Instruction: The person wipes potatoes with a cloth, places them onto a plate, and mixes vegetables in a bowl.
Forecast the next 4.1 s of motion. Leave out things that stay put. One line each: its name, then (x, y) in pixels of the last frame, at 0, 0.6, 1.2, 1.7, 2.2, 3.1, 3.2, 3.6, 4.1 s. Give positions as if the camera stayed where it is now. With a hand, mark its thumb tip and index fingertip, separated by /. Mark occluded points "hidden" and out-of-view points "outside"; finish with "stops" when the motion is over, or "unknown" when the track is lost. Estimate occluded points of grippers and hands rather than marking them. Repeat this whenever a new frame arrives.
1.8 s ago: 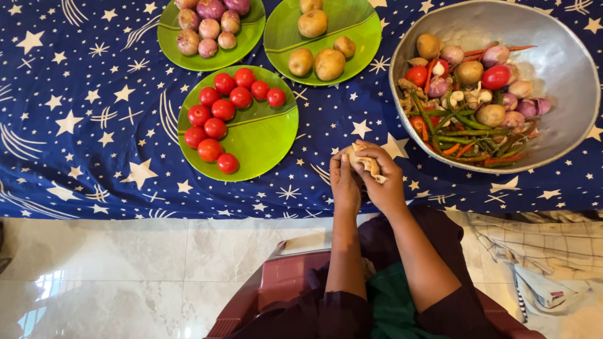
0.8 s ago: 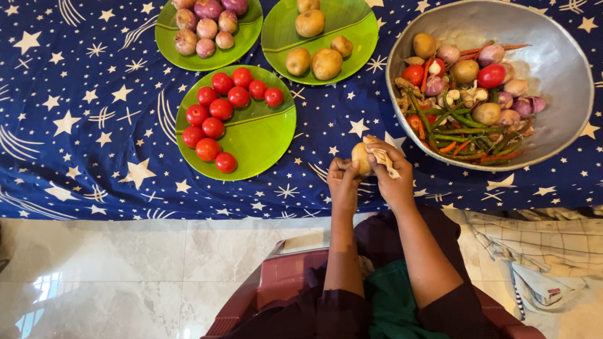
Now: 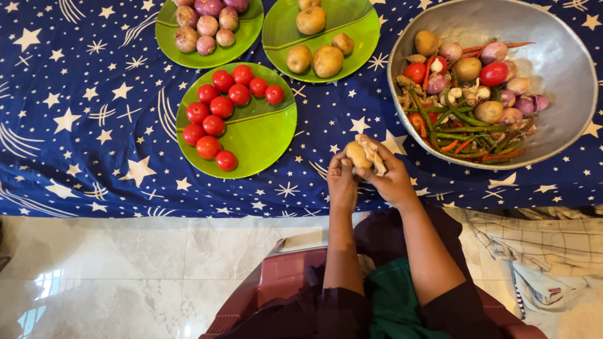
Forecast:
small oval potato: (358, 154) (361, 152) (364, 153) (372, 155) (365, 151) (366, 152) (366, 152) (367, 154) (360, 157)
crumpled beige cloth: (372, 153) (387, 150) (392, 149) (387, 145) (390, 148) (381, 151) (383, 152) (388, 150) (391, 147)
left hand: (346, 158)/(350, 147) (367, 162)/(355, 143) (367, 163)/(357, 148) (374, 168)/(364, 147) (368, 161)/(357, 146) (371, 167)/(358, 142) (372, 167)/(359, 143) (371, 165)/(359, 145) (360, 161)/(353, 143)
right hand: (357, 170)/(361, 139) (379, 147)/(373, 139) (389, 144)/(377, 138) (375, 153)/(373, 137) (382, 147)/(377, 139) (363, 157)/(364, 139) (366, 155)/(366, 139) (378, 148)/(371, 140) (379, 147)/(381, 136)

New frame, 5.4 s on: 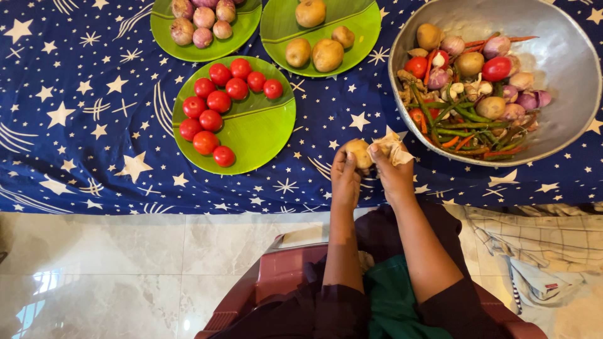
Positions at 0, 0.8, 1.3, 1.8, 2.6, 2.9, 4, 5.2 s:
small oval potato: (358, 153) (365, 166) (348, 157) (354, 151) (360, 168) (356, 166) (360, 168) (359, 170)
crumpled beige cloth: (391, 149) (393, 149) (379, 159) (384, 161) (386, 153) (383, 157) (387, 152) (382, 155)
left hand: (350, 153)/(356, 143) (354, 152)/(370, 147) (329, 153)/(345, 143) (338, 152)/(343, 140) (345, 151)/(359, 152) (338, 150)/(354, 151) (346, 151)/(360, 153) (348, 150)/(360, 155)
right hand: (375, 147)/(378, 143) (376, 146)/(380, 137) (364, 160)/(366, 156) (369, 163)/(371, 158) (372, 151)/(372, 147) (367, 157)/(368, 150) (372, 151)/(371, 147) (366, 156)/(368, 153)

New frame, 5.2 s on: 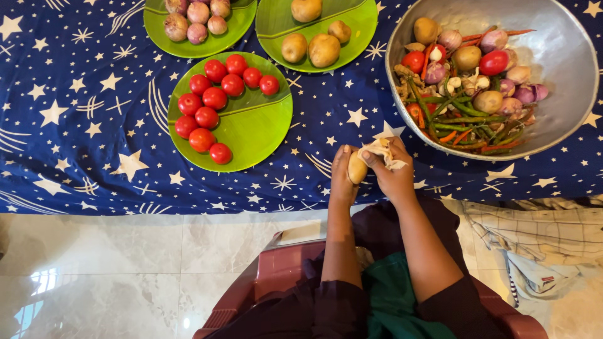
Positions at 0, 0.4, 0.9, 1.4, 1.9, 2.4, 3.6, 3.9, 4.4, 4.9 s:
small oval potato: (357, 167) (356, 168) (347, 160) (354, 156) (364, 167) (363, 168) (365, 164) (355, 161) (354, 156) (356, 162)
crumpled beige cloth: (381, 152) (382, 151) (365, 168) (367, 165) (381, 150) (377, 154) (389, 146) (383, 151) (370, 164) (377, 151)
left hand: (345, 146)/(358, 152) (345, 148)/(357, 154) (330, 149)/(346, 150) (338, 146)/(355, 148) (354, 146)/(363, 156) (354, 146)/(360, 157) (351, 149)/(364, 153) (337, 149)/(353, 146) stops
right hand: (364, 153)/(366, 150) (366, 151)/(367, 148) (345, 178)/(350, 167) (347, 171)/(357, 164) (366, 150)/(372, 150) (362, 155)/(374, 155) (374, 144)/(374, 145) (366, 150)/(368, 148) (349, 169)/(357, 160) (360, 150)/(368, 151)

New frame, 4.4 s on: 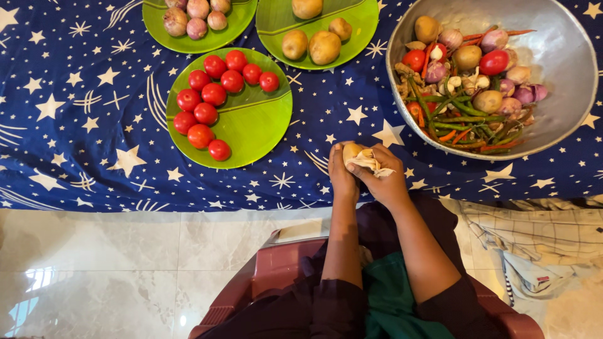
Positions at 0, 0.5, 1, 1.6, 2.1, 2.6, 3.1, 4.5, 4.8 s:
crumpled beige cloth: (369, 162) (376, 148) (379, 154) (367, 157) (379, 142) (377, 149) (372, 162) (377, 149) (370, 154)
right hand: (348, 167)/(356, 158) (359, 147)/(367, 149) (361, 154)/(368, 154) (350, 160)/(361, 158) (363, 142)/(369, 143) (364, 153)/(364, 146) (356, 170)/(360, 160) (362, 148)/(366, 137) (363, 157)/(362, 137)

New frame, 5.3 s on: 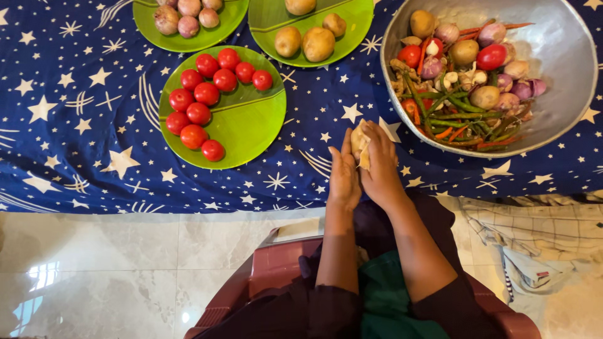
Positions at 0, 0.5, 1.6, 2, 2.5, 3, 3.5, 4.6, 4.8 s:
small oval potato: (356, 143) (355, 138) (310, 17) stops
crumpled beige cloth: (363, 144) (376, 147) (383, 143) (381, 141) (364, 161) hidden hidden (327, 159) (332, 151)
left hand: (330, 146)/(353, 129) (354, 148)/(348, 132) (309, 38)/(296, 31) (354, 80)/(354, 67) (411, 69)/(413, 48) (435, 36)/(449, 13) (431, 28)/(433, 22) (459, 75)/(467, 64) (454, 74)/(462, 59)
right hand: (364, 158)/(364, 126) (376, 151)/(371, 137) (372, 143)/(372, 135) (369, 143)/(369, 134) (351, 158)/(353, 149) (347, 159)/(345, 149) (346, 162)/(341, 153) (342, 166)/(339, 155) (342, 166)/(339, 155)

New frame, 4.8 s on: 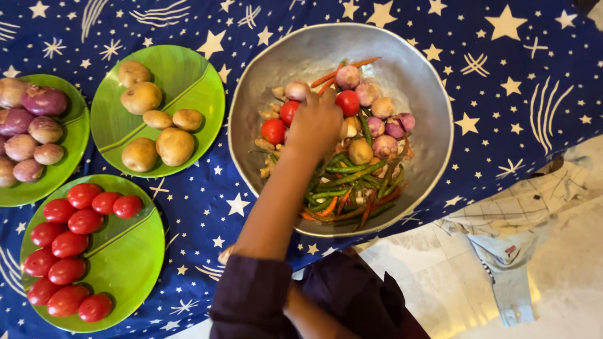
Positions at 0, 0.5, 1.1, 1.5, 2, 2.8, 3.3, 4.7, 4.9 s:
crumpled beige cloth: (226, 254) (227, 256) (251, 244) (267, 223) (246, 251) (238, 276) (250, 263) stops
round brown potato: hidden (318, 165) (218, 248) (238, 240) (248, 231) (221, 238) (241, 232) (230, 247) (234, 245)
left hand: (322, 132)/(324, 115) (312, 188)/(330, 173) (225, 265)/(199, 245) (226, 255)/(231, 249) (249, 246)/(235, 225) (199, 263)/(222, 232) (222, 249)/(238, 228) (205, 263)/(219, 242) (209, 258)/(221, 240)
right hand: (242, 268)/(237, 255) (240, 267)/(235, 256) (250, 250)/(243, 236) (264, 222)/(260, 210) (236, 251)/(226, 236) (236, 279)/(218, 277) (243, 267)/(233, 263) (233, 278)/(240, 267) (234, 277)/(241, 264)

